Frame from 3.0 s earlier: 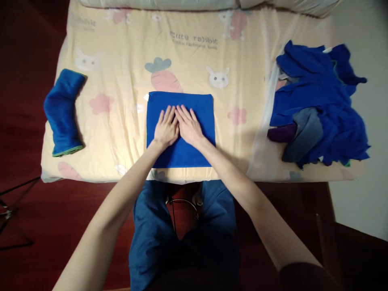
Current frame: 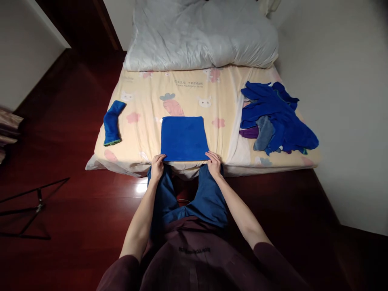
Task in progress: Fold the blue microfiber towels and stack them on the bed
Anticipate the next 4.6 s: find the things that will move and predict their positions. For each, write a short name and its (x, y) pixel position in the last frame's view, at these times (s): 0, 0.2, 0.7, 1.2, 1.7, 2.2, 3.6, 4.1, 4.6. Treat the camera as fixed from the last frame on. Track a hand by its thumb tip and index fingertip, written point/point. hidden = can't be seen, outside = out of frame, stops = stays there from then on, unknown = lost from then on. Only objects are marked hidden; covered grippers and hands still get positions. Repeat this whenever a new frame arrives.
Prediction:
right hand: (211, 160)/(204, 154) (211, 161)/(203, 156) (211, 158)/(206, 153) (210, 152)/(208, 151) (209, 151)/(208, 152) (209, 150)/(207, 151) (209, 150)/(208, 151) (209, 152)/(206, 152) (208, 156)/(204, 151)

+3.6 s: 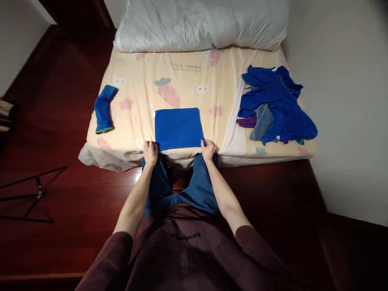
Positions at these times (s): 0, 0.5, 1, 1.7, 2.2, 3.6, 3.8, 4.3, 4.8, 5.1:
left hand: (156, 144)/(156, 144) (158, 146)/(160, 143) (161, 151)/(160, 143) (156, 149)/(160, 142) (156, 148)/(160, 142) (155, 145)/(155, 141) (155, 145)/(155, 141) (156, 144)/(154, 141) (159, 149)/(162, 142) (161, 151)/(162, 141)

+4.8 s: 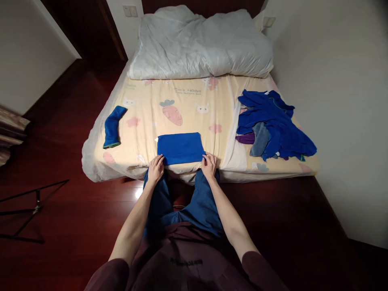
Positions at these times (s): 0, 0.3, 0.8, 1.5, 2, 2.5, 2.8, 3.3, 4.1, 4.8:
left hand: (162, 164)/(165, 157) (164, 166)/(165, 156) (160, 164)/(164, 155) (158, 168)/(164, 158) (157, 168)/(163, 160) (158, 163)/(158, 159) stops

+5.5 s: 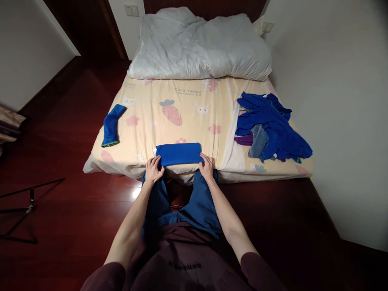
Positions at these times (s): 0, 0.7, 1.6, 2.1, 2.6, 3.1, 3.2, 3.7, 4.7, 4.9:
left hand: (162, 166)/(162, 156) (156, 167)/(161, 156) (155, 161)/(156, 156) (156, 160)/(156, 155) (157, 160)/(155, 153) (169, 164)/(168, 153) (166, 164)/(164, 154) (161, 173)/(159, 165) (165, 156)/(163, 158) (168, 151)/(166, 153)
right hand: (203, 162)/(199, 156) (203, 162)/(199, 155) (204, 157)/(204, 153) (204, 157)/(203, 153) (203, 157)/(204, 152) (189, 163)/(190, 153) (191, 163)/(193, 153) (199, 155)/(196, 149) (195, 160)/(193, 155) (196, 161)/(194, 151)

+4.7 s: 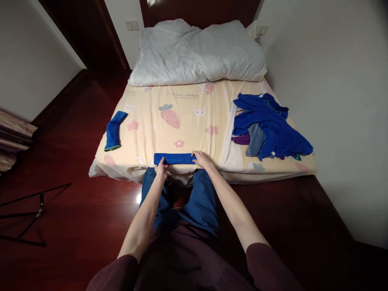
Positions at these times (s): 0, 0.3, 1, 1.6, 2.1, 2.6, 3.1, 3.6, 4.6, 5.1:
blue microfiber towel with white tag: (177, 158) (178, 156) (179, 140) (148, 138) (114, 131) (115, 126) (123, 131) (123, 122) hidden hidden
left hand: (164, 157)/(162, 160) (166, 152)/(164, 155) (176, 132)/(177, 131) (142, 127)/(145, 124) (113, 122)/(110, 116) (117, 120)/(113, 118) (125, 125)/(121, 123) (122, 125)/(112, 115) unknown
right hand: (194, 160)/(191, 156) (194, 162)/(192, 152) (177, 163)/(180, 152) (143, 155)/(148, 150) (116, 147)/(124, 144) (116, 142)/(122, 140) (123, 143)/(127, 140) (127, 148)/(139, 131) (220, 158)/(218, 153) (244, 117)/(247, 116)

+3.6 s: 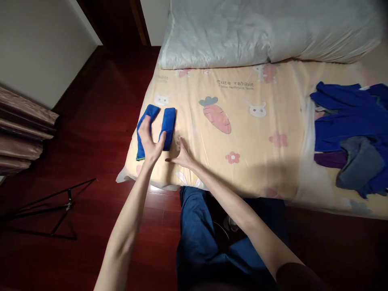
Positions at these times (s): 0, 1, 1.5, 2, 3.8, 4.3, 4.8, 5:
long blue microfiber towel: (352, 129) (352, 129) (359, 124) (351, 138) (155, 248) (236, 250) (289, 165) (300, 146)
right hand: (166, 160)/(180, 134) (326, 199)/(318, 189) (347, 124)/(351, 120) (338, 152)/(327, 143) (282, 251)/(271, 247) outside outside outside

